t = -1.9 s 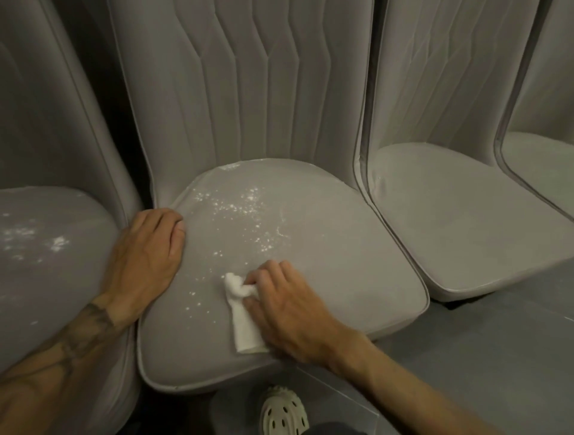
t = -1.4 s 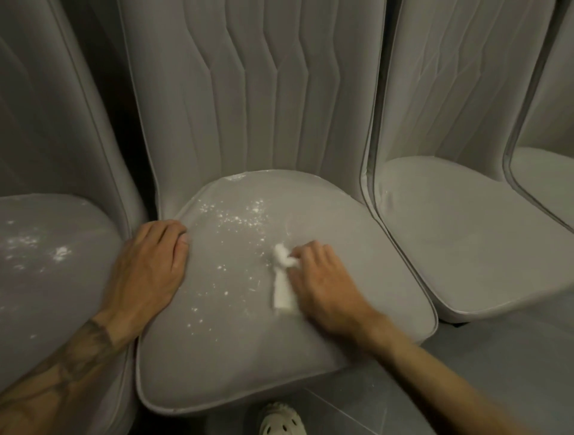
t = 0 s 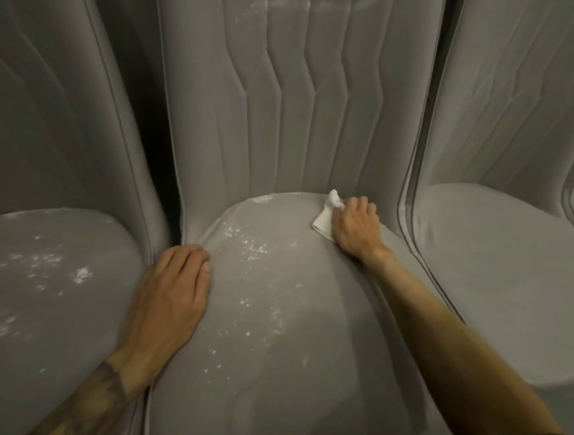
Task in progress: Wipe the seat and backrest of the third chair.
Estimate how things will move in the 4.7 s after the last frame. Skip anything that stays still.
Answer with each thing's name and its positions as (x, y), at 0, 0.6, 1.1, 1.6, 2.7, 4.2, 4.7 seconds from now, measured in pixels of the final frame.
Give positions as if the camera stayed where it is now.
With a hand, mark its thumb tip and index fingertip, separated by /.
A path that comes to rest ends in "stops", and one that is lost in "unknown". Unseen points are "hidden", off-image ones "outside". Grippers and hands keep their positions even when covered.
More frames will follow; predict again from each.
white cleaning cloth: (328, 217) (243, 239) (229, 253) (241, 223) (211, 290) (257, 404) (281, 268)
left hand: (201, 267)/(203, 261) (200, 265)/(203, 261) (196, 264)/(198, 262) (182, 262)/(184, 265) (160, 288)/(167, 275) (161, 291)/(167, 279) (154, 306)/(165, 295)
right hand: (345, 208)/(350, 205) (256, 231)/(259, 231) (237, 239)/(244, 238) (250, 210)/(258, 208) (212, 271)/(219, 266) (270, 382)/(271, 370) (301, 258)/(306, 255)

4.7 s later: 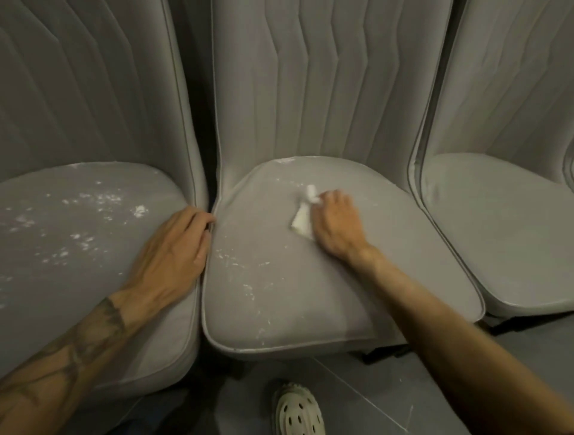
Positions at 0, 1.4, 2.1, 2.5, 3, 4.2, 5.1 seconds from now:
white cleaning cloth: (305, 213) (224, 333) (209, 262) (215, 313) (295, 235) (317, 161) (290, 166)
left hand: (204, 233)/(211, 226) (197, 267)/(203, 259) (187, 257)/(191, 248) (185, 254)/(195, 247) (214, 219)/(210, 222) (213, 220)/(216, 221) (214, 221)/(216, 221)
right hand: (322, 203)/(326, 203) (225, 310)/(228, 305) (213, 240)/(220, 241) (212, 286)/(216, 281) (308, 223)/(310, 224) (333, 156)/(333, 156) (300, 154)/(304, 160)

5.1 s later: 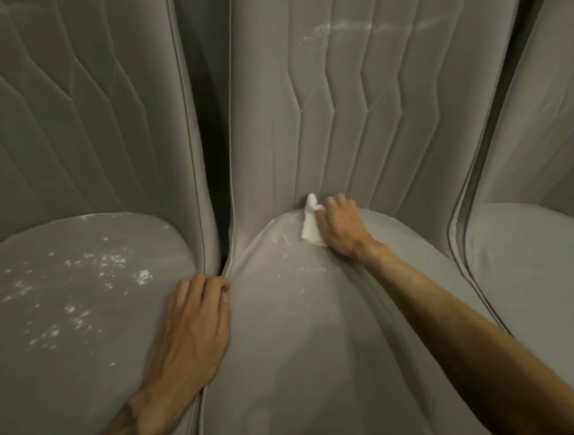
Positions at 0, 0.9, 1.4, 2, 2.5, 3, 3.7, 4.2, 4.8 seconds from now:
white cleaning cloth: (311, 221) (326, 238) (255, 252) (235, 305) outside outside (475, 348) (390, 99) (393, 10)
left hand: (222, 296)/(225, 294) (219, 297)/(225, 293) (186, 303)/(196, 303) (173, 306)/(183, 307) (208, 317)/(209, 307) (213, 323)/(211, 309) (230, 290)/(230, 284) (271, 156)/(267, 141) (271, 112)/(265, 102)
right hand: (322, 208)/(327, 213) (339, 226)/(339, 224) (267, 235)/(271, 234) (241, 290)/(243, 288) (229, 406)/(228, 390) outside (496, 333)/(490, 328) (408, 86)/(414, 84) (411, 2)/outside

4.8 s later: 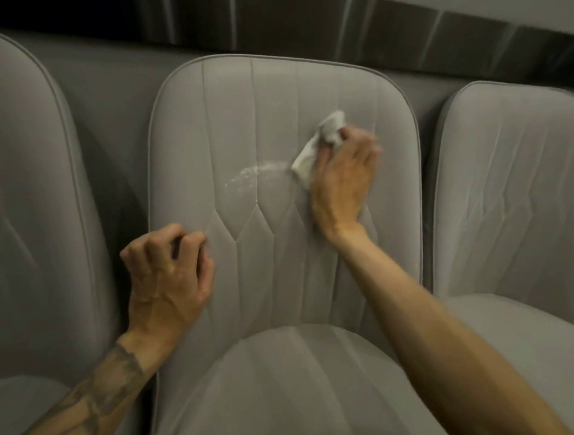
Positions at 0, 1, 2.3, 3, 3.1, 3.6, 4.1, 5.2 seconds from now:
white cleaning cloth: (316, 148) (244, 183) (245, 186) (275, 239) (323, 217) (282, 241) (304, 193) (177, 201)
left hand: (201, 248)/(193, 238) (200, 247)/(194, 239) (186, 241)/(173, 211) (183, 241)/(172, 213) (183, 242)/(172, 213) (186, 241)/(175, 214) (184, 241)/(174, 213) (180, 259)/(171, 225)
right hand: (330, 144)/(341, 138) (254, 176)/(258, 161) (253, 179)/(258, 165) (286, 231)/(292, 217) (331, 210)/(340, 200) (296, 235)/(306, 229) (314, 195)/(326, 192) (184, 190)/(192, 183)

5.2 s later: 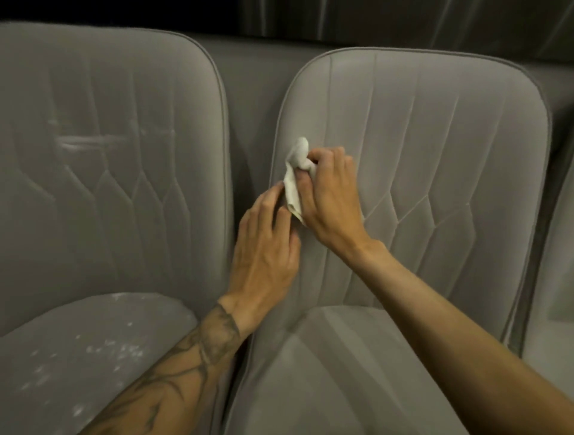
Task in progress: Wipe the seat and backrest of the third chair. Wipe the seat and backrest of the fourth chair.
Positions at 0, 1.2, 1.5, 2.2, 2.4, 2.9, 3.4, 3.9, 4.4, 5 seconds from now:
white cleaning cloth: (295, 178) (133, 346) (137, 335) (94, 355) (92, 364) (148, 318) (120, 309) (50, 363) outside (103, 403)
left hand: (290, 226)/(286, 196) outside outside outside outside outside outside outside outside outside
right hand: (303, 168)/(308, 164) (139, 336)/(157, 328) (146, 321)/(157, 320) (92, 353)/(118, 351) (98, 355)/(119, 353) (156, 311)/(176, 309) (123, 305)/(146, 301) (53, 357)/(77, 360) outside (114, 389)/(133, 385)

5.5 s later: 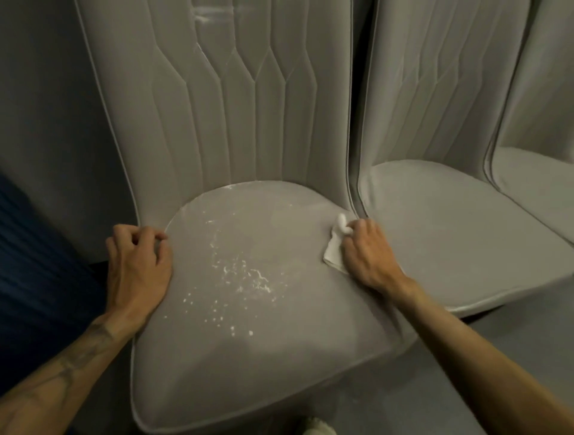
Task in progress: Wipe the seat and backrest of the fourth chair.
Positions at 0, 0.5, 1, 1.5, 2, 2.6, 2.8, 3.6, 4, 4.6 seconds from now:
white cleaning cloth: (337, 244) (268, 269) (218, 260) (208, 240) (190, 232) (237, 193) (171, 230) (171, 239) (170, 238) (175, 322)
left hand: (165, 244)/(163, 245) (159, 257)/(161, 246) (156, 258)/(159, 248) (156, 260)/(159, 248) (155, 261)/(160, 248) (151, 259)/(157, 253) (150, 262)/(156, 253) (139, 273)/(141, 260) (141, 272)/(143, 261) (136, 275)/(141, 263)
right hand: (352, 234)/(354, 237) (279, 261)/(282, 258) (232, 252)/(237, 250) (221, 228)/(227, 229) (203, 217)/(208, 218) (247, 178)/(253, 182) (186, 219)/(191, 219) (178, 223)/(182, 219) (175, 222)/(179, 220) (168, 299)/(162, 297)

